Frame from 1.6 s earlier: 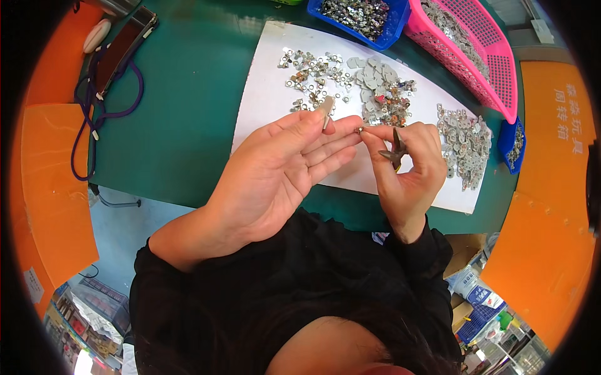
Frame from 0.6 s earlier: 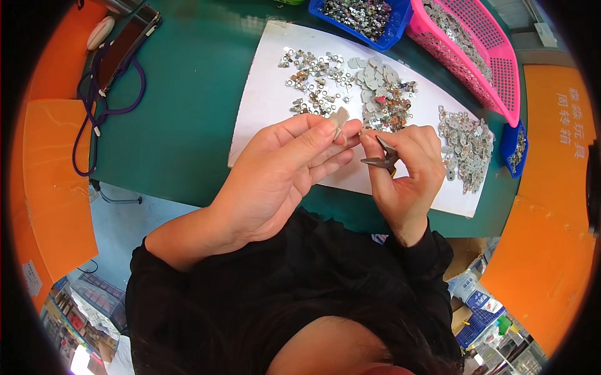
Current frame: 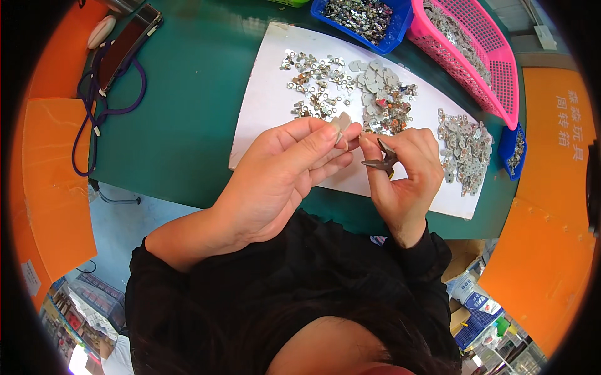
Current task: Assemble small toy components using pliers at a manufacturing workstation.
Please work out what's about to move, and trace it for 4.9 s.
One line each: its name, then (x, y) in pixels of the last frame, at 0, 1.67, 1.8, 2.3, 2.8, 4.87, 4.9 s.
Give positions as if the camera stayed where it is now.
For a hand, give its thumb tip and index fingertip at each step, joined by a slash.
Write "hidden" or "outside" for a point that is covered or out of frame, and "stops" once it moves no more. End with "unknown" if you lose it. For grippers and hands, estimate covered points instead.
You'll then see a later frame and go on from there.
yellow-handled needle-nose pliers: (389, 162) (377, 160) (375, 158) (382, 153) (382, 178) stops
small gray plastic plate: (342, 124) (347, 143) (339, 134) (335, 122) (333, 128) (330, 169) (331, 170)
small metal spring contact: (362, 135) hidden hidden hidden (351, 149) (338, 167) (338, 168)
left hand: (327, 123)/(338, 143) (335, 143)/(348, 153) (327, 135)/(341, 147) (329, 122)/(337, 129) (322, 125)/(332, 142) (315, 159)/(325, 153) (316, 161)/(325, 154)
right hand: (364, 145)/(369, 139) (360, 155)/(363, 140) (358, 145)/(363, 136) (368, 133)/(372, 124) (358, 155)/(367, 143) (390, 174)/(387, 145) (391, 170)/(387, 141)

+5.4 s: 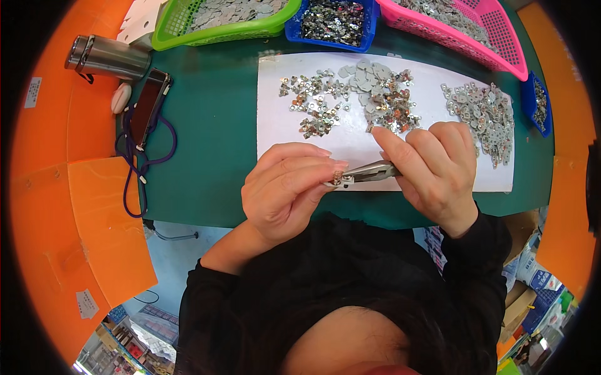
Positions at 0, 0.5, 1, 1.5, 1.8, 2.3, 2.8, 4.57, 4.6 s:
yellow-handled needle-nose pliers: (387, 170) (385, 173) (388, 195) (384, 192) (386, 191) (382, 169) (371, 168) (504, 139) (507, 142)
small gray plastic plate: (340, 182) (332, 168) (334, 175) (335, 181) (334, 175) (334, 151) (330, 146) hidden hidden
small metal spring contact: (346, 179) (341, 166) (342, 172) (342, 178) hidden hidden hidden hidden hidden
left hand: (327, 175)/(333, 167) (332, 168)/(336, 155) (327, 164)/(333, 157) (332, 169)/(336, 164) (333, 171)/(334, 167) (334, 151)/(333, 147) (331, 150)/(336, 146) (386, 344)/(407, 339) (385, 349)/(413, 349)
right hand: (400, 159)/(386, 134) (387, 178)/(381, 154) (389, 227)/(382, 219) (388, 225)/(375, 216) (382, 217)/(372, 205) (374, 191)/(384, 169) (365, 191)/(376, 180) (500, 134)/(498, 117) (504, 135)/(505, 119)

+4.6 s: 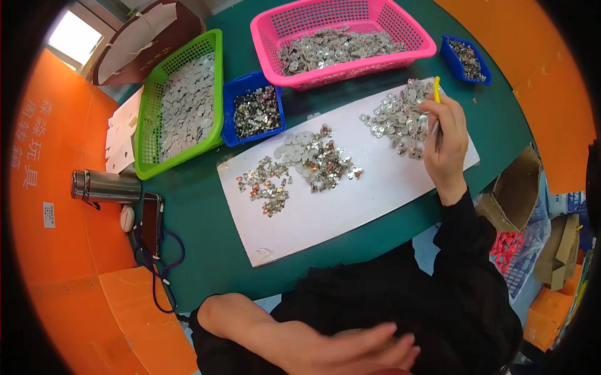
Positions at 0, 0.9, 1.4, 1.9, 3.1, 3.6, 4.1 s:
yellow-handled needle-nose pliers: (439, 126) (446, 135) (441, 127) (433, 132) (400, 155) (414, 136) (374, 219)
small gray plastic plate with metal contacts: hidden hidden hidden (374, 123) (368, 139) (362, 136) (320, 166)
left hand: (380, 358)/(409, 351) (365, 118)/(368, 111) (373, 120)/(378, 116) (375, 124)/(374, 111) (365, 138)/(365, 123) (355, 141)/(355, 124) (308, 175)/(307, 150)
right hand: (434, 121)/(423, 108) (437, 129)/(431, 124) (431, 123)/(424, 121) (416, 125)/(412, 114) (378, 138)/(378, 130) (391, 137)/(391, 117) (365, 226)/(362, 248)

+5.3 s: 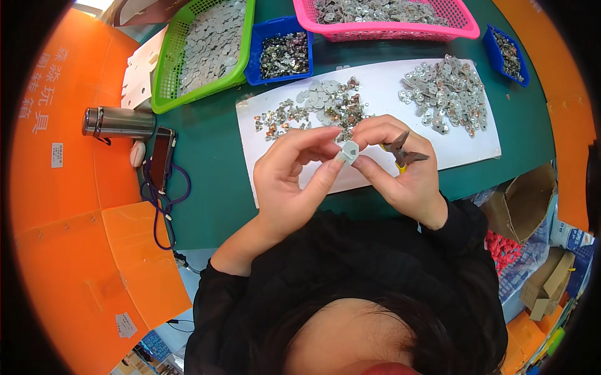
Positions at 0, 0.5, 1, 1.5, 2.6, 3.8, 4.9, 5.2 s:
yellow-handled needle-nose pliers: (400, 156) (400, 159) (395, 165) (407, 182) (393, 160) (365, 170) (363, 175) (371, 169)
small gray plastic plate with metal contacts: (348, 152) (346, 153) (349, 155) (351, 166) (342, 162) (328, 167) (330, 168) (339, 161)
left hand: (337, 163)/(334, 132) (338, 161)/(338, 135) (340, 163)/(339, 142) (332, 168)/(339, 161) (334, 155)/(336, 162) (314, 161)/(316, 168) (321, 161)/(321, 169) (334, 157)/(333, 164)
right hand: (357, 162)/(356, 150) (355, 161)/(357, 148) (360, 161)/(359, 148) (354, 170)/(358, 154) (345, 170)/(350, 156) (362, 184)/(370, 171) (356, 185)/(369, 178) (367, 180)/(377, 172)

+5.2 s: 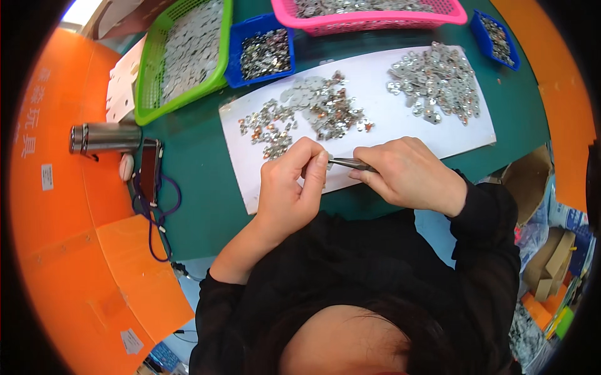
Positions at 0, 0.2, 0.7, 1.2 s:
yellow-handled needle-nose pliers: (363, 166) (382, 150) (409, 132) (428, 100)
small gray plastic plate with metal contacts: (329, 160) (341, 148) (364, 134) hidden
left hand: (323, 156)/(323, 164) (335, 141)/(337, 149) (352, 118)/(359, 135) (332, 131)/(346, 142)
right hand: (359, 177)/(370, 168) (371, 159)/(372, 149) (374, 140)/(374, 132) (422, 102)/(424, 91)

